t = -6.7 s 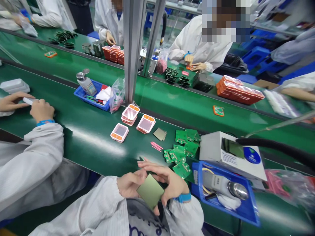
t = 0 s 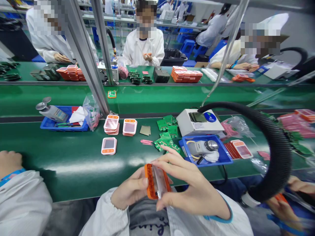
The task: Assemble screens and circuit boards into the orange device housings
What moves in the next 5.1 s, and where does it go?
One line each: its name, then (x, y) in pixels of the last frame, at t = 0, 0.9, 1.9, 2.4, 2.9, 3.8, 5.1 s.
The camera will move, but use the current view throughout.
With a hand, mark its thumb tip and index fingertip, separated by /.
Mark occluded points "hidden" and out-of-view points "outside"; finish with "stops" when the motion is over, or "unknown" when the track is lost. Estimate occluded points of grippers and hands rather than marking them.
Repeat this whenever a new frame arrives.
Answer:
grey-green LCD screen with white back: (160, 182) (153, 173) (156, 173) (156, 173) (152, 177) (159, 169) (137, 173)
orange device housing: (156, 182) (154, 176) (153, 176) (151, 174) (149, 174) (159, 166) (137, 170)
left hand: (150, 181)/(166, 171) (146, 168)/(158, 171) (146, 164)/(159, 167) (145, 163)/(155, 165) (142, 161)/(155, 167) (155, 150)/(173, 167) (141, 164)/(147, 165)
right hand: (154, 209)/(150, 165) (147, 190)/(145, 164) (150, 182)/(145, 163) (151, 184)/(145, 165) (150, 191)/(145, 163) (163, 162)/(158, 160) (152, 144)/(149, 146)

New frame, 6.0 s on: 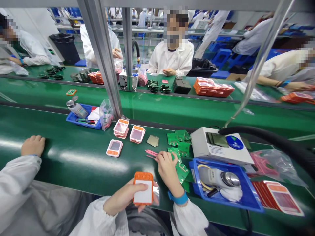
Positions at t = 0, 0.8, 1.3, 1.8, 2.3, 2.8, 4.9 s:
grey-green LCD screen with white back: (143, 192) (149, 209) (149, 210) (148, 209) (147, 204) (140, 188) (138, 190)
orange device housing: (143, 188) (149, 203) (149, 204) (149, 204) (148, 199) (140, 185) (139, 186)
pink connector strip: (152, 154) (151, 193) (149, 193) (149, 192) (147, 189) (141, 176) hidden
green circuit board: hidden hidden hidden hidden (165, 159) (167, 158) (150, 183)
left hand: (148, 185)/(159, 187) (158, 201)/(166, 211) (155, 209)/(163, 222) (155, 209)/(162, 220) (154, 189)/(156, 201) (145, 178)/(155, 184) (146, 182)/(154, 178)
right hand: (160, 157)/(156, 161) (171, 193)/(163, 198) (166, 194)/(159, 198) (166, 194)/(160, 195) (159, 197)/(155, 192) (166, 163)/(168, 156) (153, 192)/(157, 174)

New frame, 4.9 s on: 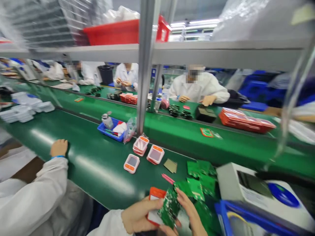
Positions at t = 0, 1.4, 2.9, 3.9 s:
grey-green LCD screen with white back: (156, 210) hidden (183, 204) (168, 202)
orange device housing: (157, 206) (158, 205) (181, 200) (165, 200)
left hand: (165, 203)/(174, 203) (162, 187)/(174, 200) (159, 191)/(159, 181) (162, 191)/(162, 183)
right hand: (171, 219)/(178, 199) (162, 223)/(160, 199) (191, 209)/(176, 195) (176, 198)/(160, 192)

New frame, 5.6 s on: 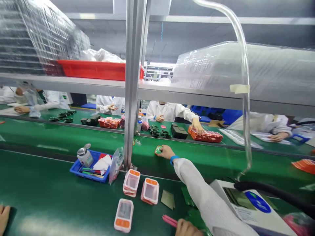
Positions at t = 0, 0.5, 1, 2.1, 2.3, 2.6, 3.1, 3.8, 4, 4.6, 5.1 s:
orange device housing: (159, 151) (154, 145) (152, 146) (149, 162) stops
green circuit board: (159, 150) (154, 144) (152, 146) (149, 162) stops
grey-green LCD screen: (168, 199) (168, 199) (168, 199) (165, 194) (165, 193) (165, 192) (175, 195) (175, 230) (179, 232) (178, 233) (176, 231)
right hand: (155, 149)/(156, 147) (152, 143)/(152, 141) (152, 147)/(153, 145) (164, 200)/(165, 193) (164, 198)/(165, 192) (165, 196)/(166, 192) (184, 207)/(179, 195) (186, 225)/(183, 220) (187, 220)/(185, 220) (183, 223)/(180, 222) (181, 223)/(179, 222)

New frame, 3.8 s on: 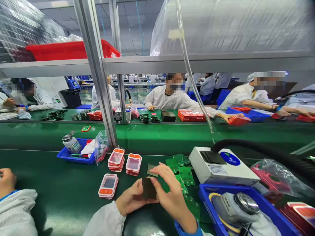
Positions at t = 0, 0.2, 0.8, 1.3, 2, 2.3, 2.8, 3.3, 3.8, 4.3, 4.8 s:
grey-green LCD screen: (149, 188) (152, 189) (150, 188) (149, 187) (149, 188) (148, 187) (148, 188) (148, 188) (148, 189) (147, 190) (141, 193)
left hand: (142, 187)/(153, 181) (147, 189)/(156, 182) (149, 188)/(159, 180) (149, 189)/(157, 181) (149, 187)/(158, 185) (149, 185)/(157, 185) (150, 186)/(156, 187) (150, 186)/(157, 186) (150, 187)/(156, 187) (147, 185)/(154, 190) (131, 193)/(152, 184)
right hand: (154, 179)/(150, 174) (157, 176)/(153, 175) (153, 180)/(149, 178) (152, 180)/(149, 178) (152, 180)/(149, 174) (152, 180)/(150, 174) (152, 180)/(148, 172) (152, 180)/(148, 172) (153, 181)/(148, 172) (153, 179)/(148, 176) (157, 183)/(160, 183)

